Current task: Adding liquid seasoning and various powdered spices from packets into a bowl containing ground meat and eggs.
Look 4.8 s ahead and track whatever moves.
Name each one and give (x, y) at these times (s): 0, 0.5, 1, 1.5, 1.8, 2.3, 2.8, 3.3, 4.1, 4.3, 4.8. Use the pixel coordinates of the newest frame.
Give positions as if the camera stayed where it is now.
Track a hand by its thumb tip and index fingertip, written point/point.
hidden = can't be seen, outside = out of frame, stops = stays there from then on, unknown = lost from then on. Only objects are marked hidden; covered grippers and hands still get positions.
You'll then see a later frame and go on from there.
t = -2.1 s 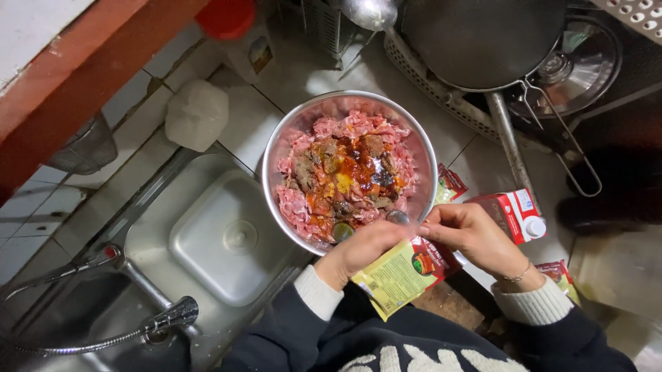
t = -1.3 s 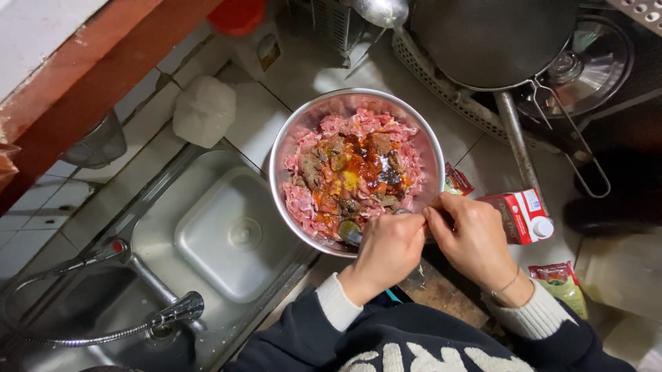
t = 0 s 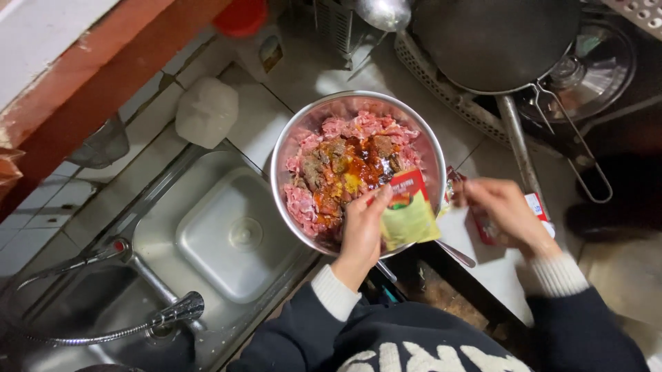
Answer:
red and yellow sauce packet: (408, 211) (407, 184) (394, 181) (401, 181) (406, 183) (414, 192) (418, 169) (415, 175) (420, 179) (416, 184) (413, 203)
left hand: (393, 189)/(401, 190) (409, 172)/(424, 171) (420, 174)/(426, 187) (432, 184)/(431, 184) (422, 177)/(424, 175) (403, 158)/(420, 164) (438, 195)/(436, 198) (436, 209)/(432, 206) (424, 192)/(429, 206) (424, 198)/(416, 203) (404, 184)/(395, 190)
right hand: (458, 186)/(451, 190) (428, 204)/(428, 209) (416, 210)/(419, 228) (419, 197)/(414, 212) (425, 217)/(427, 226) (427, 221)/(426, 227) (430, 199)/(426, 202) (422, 203)/(422, 208) (423, 211)/(424, 216) (426, 216)/(424, 235) (422, 230)/(423, 253)

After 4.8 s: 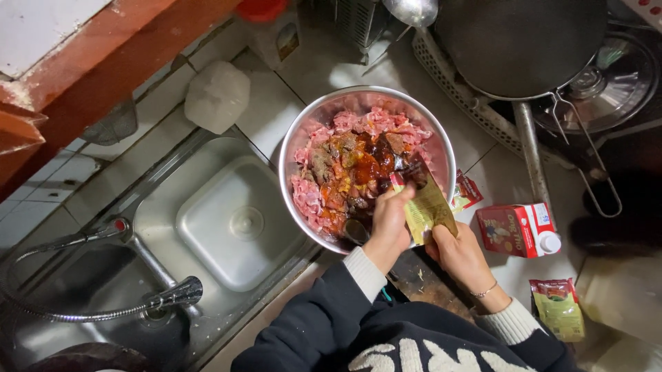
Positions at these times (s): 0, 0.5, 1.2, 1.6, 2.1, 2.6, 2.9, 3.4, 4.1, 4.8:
red and yellow sauce packet: (424, 205) (426, 186) (420, 184) (421, 187) (425, 189) (424, 194) (421, 196) (403, 182) (415, 190) (422, 183)
left hand: (417, 184)/(406, 190) (445, 211)/(447, 208) (442, 215)/(435, 204) (438, 219)/(438, 215) (433, 219)/(419, 232) (433, 232)/(417, 230) (435, 232)/(418, 227) (429, 197)/(438, 206) (413, 178)/(418, 187) (422, 193)/(425, 202)
right hand: (431, 233)/(430, 255) (434, 222)/(434, 229) (446, 208)/(443, 196) (437, 208)/(431, 203) (428, 217)/(417, 212) (426, 187)/(425, 191) (416, 169)/(419, 173) (437, 187)/(440, 180) (435, 214)/(431, 215) (425, 209)/(425, 210)

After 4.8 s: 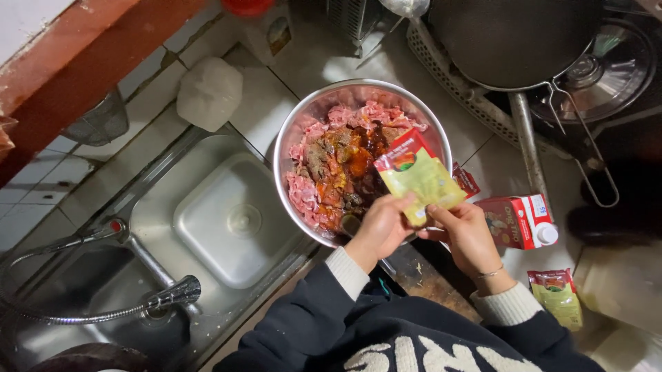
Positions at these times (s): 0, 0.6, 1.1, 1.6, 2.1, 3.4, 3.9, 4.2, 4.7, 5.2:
red and yellow sauce packet: (418, 177) (415, 189) (414, 199) (422, 203) (422, 214) (436, 185) (423, 203) (419, 213) stops
left hand: (418, 187)/(421, 196) (395, 170)/(398, 177) (419, 180)/(418, 189) (429, 183)/(421, 186) (417, 177)/(420, 184) (445, 204)/(445, 207) (420, 194)/(405, 201) (414, 182)/(426, 192) (405, 188)/(413, 194) (418, 187)/(421, 199)
right hand: (421, 204)/(421, 204) (417, 218)/(416, 228) (413, 228)/(411, 250) (419, 222)/(422, 236) (431, 232)/(429, 242) (436, 212)/(431, 223) (422, 234)/(417, 259) (417, 243)/(416, 273) (425, 238)/(419, 267) (431, 245)/(428, 262)

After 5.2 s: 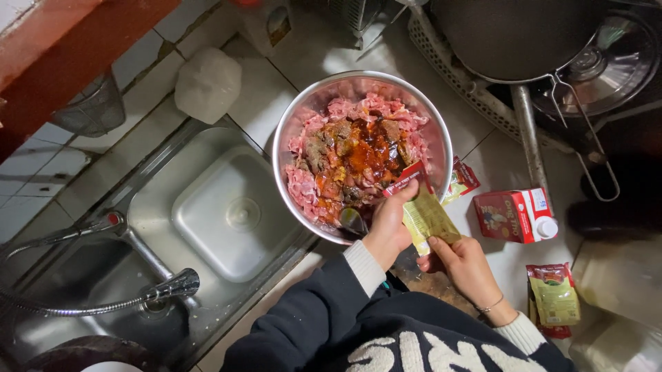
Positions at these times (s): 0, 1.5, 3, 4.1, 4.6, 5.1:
red and yellow sauce packet: (423, 209) (411, 188) (411, 192) (424, 200) (391, 193) (424, 128)
left hand: (418, 180)/(421, 192) (455, 202)/(452, 203) (416, 183)/(424, 182) (414, 167)/(427, 179) (377, 177)/(392, 180) (342, 198)/(351, 190)
right hand: (431, 238)/(427, 255) (434, 214)/(431, 209) (434, 224)/(415, 208) (428, 218)/(430, 218) (397, 216)/(398, 206) (429, 133)/(430, 137)

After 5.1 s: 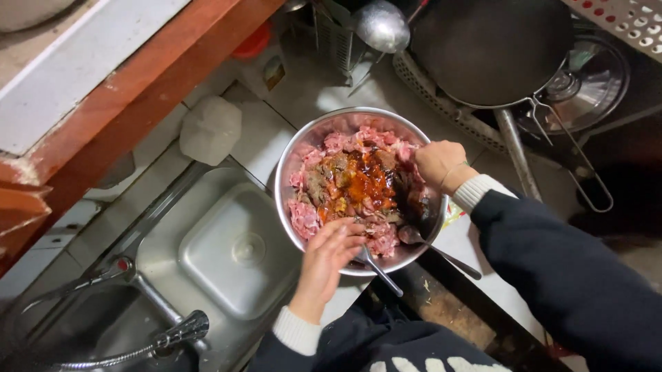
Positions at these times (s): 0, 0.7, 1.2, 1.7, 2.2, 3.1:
red and yellow sauce packet: (417, 155) (477, 177) (460, 189) stops
red and yellow sauce packet: (561, 311) (561, 311) (561, 311) (567, 303) (578, 283) (409, 267)
left hand: (344, 228)/(352, 219) (333, 223)/(327, 217) (319, 223)/(317, 239) (308, 217)/(310, 216) (302, 220)/(306, 221) (385, 231)/(392, 226)
right hand: (422, 160)/(424, 163) (482, 186)/(486, 177) (495, 265)/(496, 256) (561, 325)/(577, 312) (580, 303)/(578, 300) (444, 233)/(426, 208)

